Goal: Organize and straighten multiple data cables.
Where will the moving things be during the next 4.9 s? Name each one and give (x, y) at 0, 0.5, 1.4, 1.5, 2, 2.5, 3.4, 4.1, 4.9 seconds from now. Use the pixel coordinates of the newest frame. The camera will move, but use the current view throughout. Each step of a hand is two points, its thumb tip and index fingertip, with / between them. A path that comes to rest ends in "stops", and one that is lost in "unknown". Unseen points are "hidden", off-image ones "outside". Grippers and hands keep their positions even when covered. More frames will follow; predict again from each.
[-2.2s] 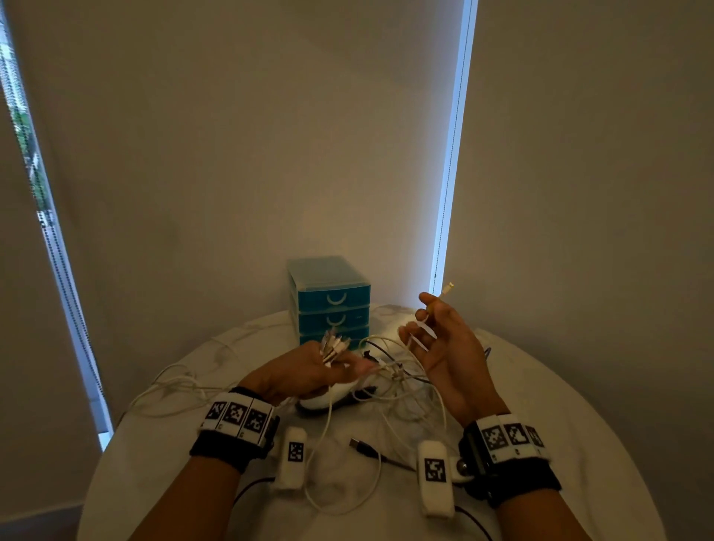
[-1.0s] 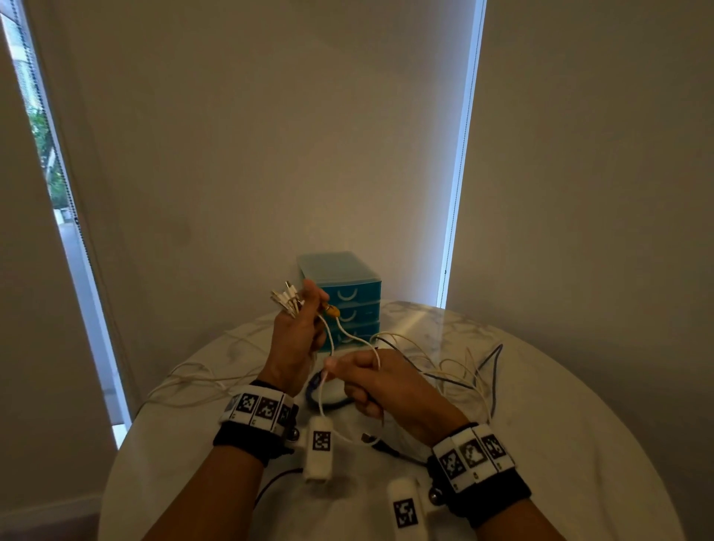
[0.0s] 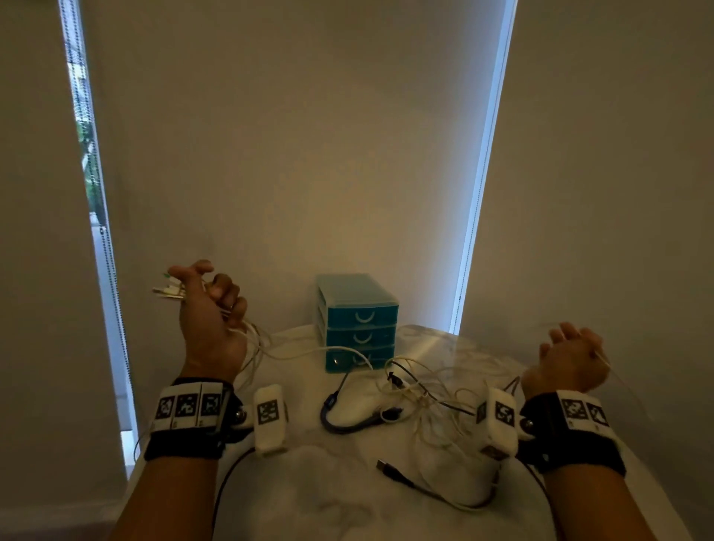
bunch of white data cables: (176, 289) (114, 269) (352, 370) (357, 373) (377, 345) (386, 337) (420, 310) (353, 249) (389, 263)
dark multi-head charging cable: (424, 388) (424, 388) (424, 388) (452, 369) (467, 374) (491, 361) (548, 346) (504, 314) (551, 303)
left hand: (179, 264)/(212, 269) (136, 242)/(166, 256) (370, 392)/(343, 378) (365, 394)/(344, 376) (391, 358)/(386, 342) (392, 347)/(385, 355) (447, 322)/(437, 327) (379, 230)/(383, 256) (416, 256)/(414, 277)
right hand: (582, 342)/(573, 328) (346, 248)/(332, 251) (440, 396)/(432, 391) (442, 395)/(433, 388) (457, 387)/(462, 370) (456, 378)/(458, 376) (468, 349)/(471, 350) (454, 364)/(449, 372) (440, 375)/(442, 379)

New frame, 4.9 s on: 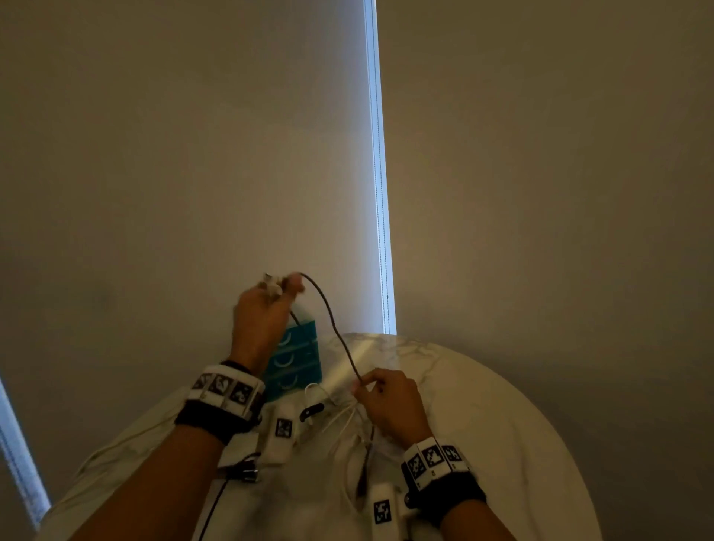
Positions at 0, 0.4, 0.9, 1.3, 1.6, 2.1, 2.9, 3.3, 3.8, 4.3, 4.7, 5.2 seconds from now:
bunch of white data cables: (273, 286) (269, 285) (288, 333) (245, 328) (219, 335) (226, 332) (195, 358) (254, 353) (241, 341) (28, 286) outside (187, 354)
dark multi-head charging cable: (330, 312) (323, 321) (352, 353) (327, 338) (308, 369) (246, 443) (303, 286) (334, 290) (289, 393) (400, 285) (143, 407) (192, 436)
left hand: (298, 273)/(303, 294) (292, 301)/(274, 272) (311, 334)/(308, 356) (276, 339)/(262, 355) (251, 342)/(238, 360) (255, 348)/(251, 340) (225, 371)/(218, 355) (280, 354)/(277, 358) (272, 343)/(275, 348) (77, 266)/(77, 286) (43, 288)/(39, 310) (165, 313)/(209, 345)
right hand: (353, 381)/(357, 384) (364, 368)/(368, 374) (424, 331)/(416, 328) (452, 336)/(455, 335) (410, 343)/(409, 317) (183, 409)/(219, 432) (278, 295)/(271, 311) (299, 298)/(299, 314) (258, 384)/(264, 395) (386, 272)/(381, 266) (196, 327)/(198, 317) (236, 383)/(232, 375)

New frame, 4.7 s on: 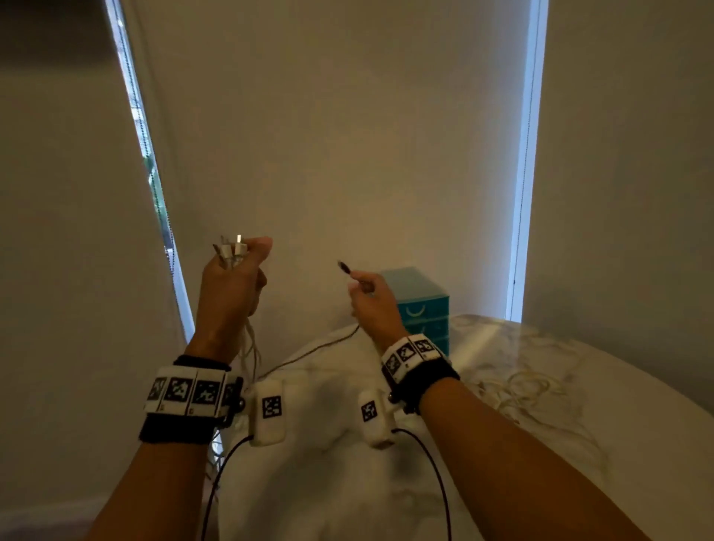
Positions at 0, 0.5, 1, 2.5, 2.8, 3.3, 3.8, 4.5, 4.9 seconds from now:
bunch of white data cables: (231, 253) (351, 310) (386, 311) (416, 357) (373, 343) (415, 349) (427, 358) (440, 362) (415, 348)
dark multi-head charging cable: (312, 349) (354, 382) (374, 387) (293, 422) (287, 422) (294, 415) (298, 422) (296, 425) (289, 427)
long white data cable: (519, 399) (519, 399) (519, 399) (483, 405) (470, 353) (464, 317) (489, 344) (451, 312) (465, 349)
left hand: (263, 239)/(262, 257) (339, 271)/(366, 305) (403, 309)/(406, 320) (448, 342)/(444, 359) (399, 322)/(396, 337) (444, 340)/(446, 345) (462, 358)/(460, 354) (476, 367)/(479, 370) (444, 342)/(441, 351)
right hand: (351, 288)/(351, 279) (387, 344)/(382, 335) (398, 351)/(401, 353) (454, 377)/(458, 357) (499, 376)/(501, 371) (512, 340)/(488, 354) (502, 353)/(485, 331) (545, 314)/(526, 309) (524, 317)/(482, 326)

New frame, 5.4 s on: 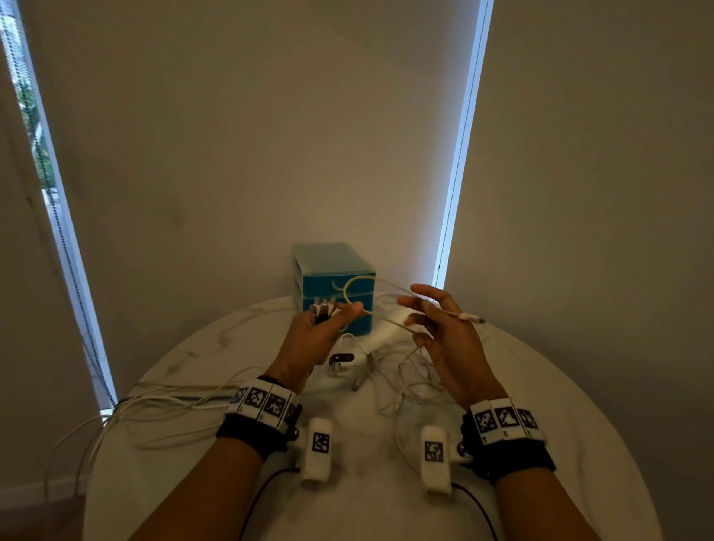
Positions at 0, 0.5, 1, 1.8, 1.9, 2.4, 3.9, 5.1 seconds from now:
bunch of white data cables: (324, 311) (319, 305) (329, 322) (298, 301) (301, 300) (343, 319) (327, 316) (182, 267)
long white data cable: (363, 279) (376, 286) (462, 212) (366, 290) (368, 297) (422, 307) (415, 268) (222, 326)
left hand: (355, 306)/(358, 316) (349, 298)/(354, 304) (365, 324)/(352, 331) (334, 284)/(334, 294) (339, 285)/(340, 293) (378, 322)/(373, 322) (358, 308)/(350, 329) (211, 254)/(216, 270)
right hand: (429, 305)/(412, 291) (404, 317)/(408, 323) (432, 295)/(436, 300) (350, 337)/(364, 337) (346, 349)/(356, 343) (401, 305)/(391, 306) (412, 309)/(398, 315) (258, 315)/(233, 305)

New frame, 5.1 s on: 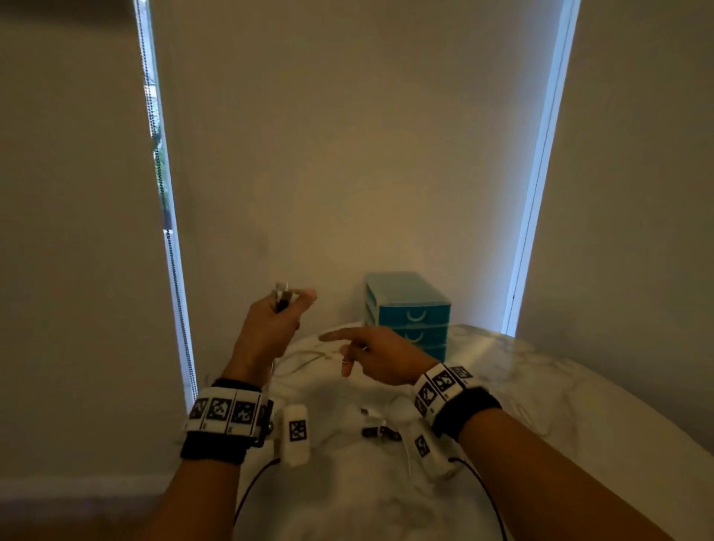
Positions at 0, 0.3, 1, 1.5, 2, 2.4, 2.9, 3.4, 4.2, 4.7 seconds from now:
bunch of white data cables: (282, 298) (328, 332) (308, 369) (283, 355) (275, 345) (237, 317) (231, 303) (357, 316) (442, 333) (415, 303)
dark multi-head charging cable: hidden hidden hidden hidden hidden hidden hidden (234, 415) (287, 412) (281, 413)
long white data cable: (312, 354) (362, 323) (333, 381) (307, 390) (301, 381) (395, 225) (283, 302) (377, 352) hidden hidden
left hand: (308, 287)/(309, 301) (353, 330)/(346, 340) (312, 384)/(297, 392) (300, 363)/(289, 368) (293, 354)/(285, 358) (261, 301)/(254, 323) (249, 281)/(251, 302) (347, 278)/(368, 313) (465, 320)/(462, 349) (451, 292)/(434, 316)
right hand: (344, 345)/(322, 334) (389, 314)/(388, 318) (325, 420)/(336, 417) (290, 423)/(307, 428) (297, 415)/(313, 411) (403, 282)/(391, 285) (317, 297)/(316, 292) (403, 357)/(401, 344) (468, 352)/(468, 348) (417, 414)/(411, 407)

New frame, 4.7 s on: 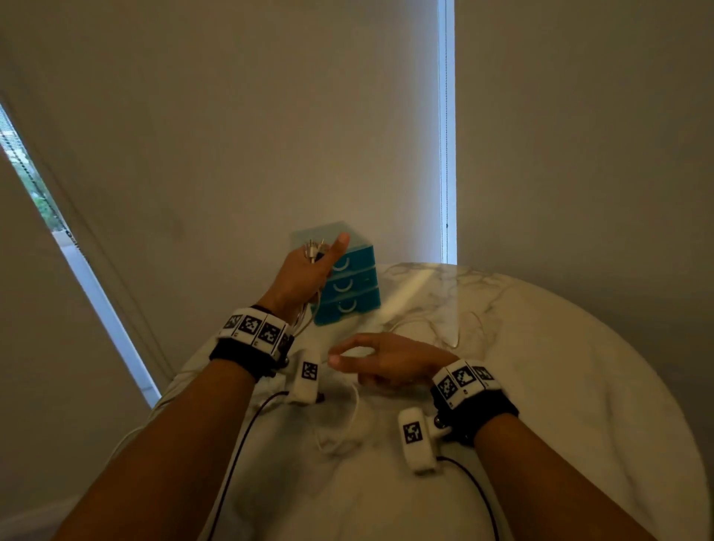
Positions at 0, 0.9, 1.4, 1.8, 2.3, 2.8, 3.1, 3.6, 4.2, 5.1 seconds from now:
bunch of white data cables: (314, 252) (325, 310) (283, 306) (301, 303) (329, 309) (325, 306) (320, 307) (306, 300) (300, 295) (238, 301)
dark multi-head charging cable: (195, 393) (190, 397) (180, 400) (185, 400) (187, 400) (187, 400) (182, 403) (182, 405) (177, 406) (164, 411)
short white USB cable: (355, 413) (389, 328) (363, 299) (367, 343) (381, 358) (391, 357) (393, 349) (384, 322) (374, 365) (302, 345)
small cable with black clip: hidden hidden hidden (315, 271) (353, 285) (355, 286) (374, 275) (366, 287) stops
left hand: (346, 233)/(337, 261) (344, 287)/(363, 301) (312, 289)/(314, 292) (328, 295)/(335, 298) (351, 301)/(359, 321) (351, 295)/(357, 293) (338, 289)/(352, 296) (326, 285)/(330, 307) (298, 266)/(327, 283) (224, 275)/(256, 296)
right hand: (333, 359)/(334, 354) (416, 294)/(416, 282) (399, 318)/(393, 307) (409, 298)/(407, 303) (366, 313)/(370, 299) (371, 317)/(362, 319) (370, 313)/(361, 312) (431, 288)/(444, 285) (352, 314)/(342, 320) (387, 313)/(383, 312)

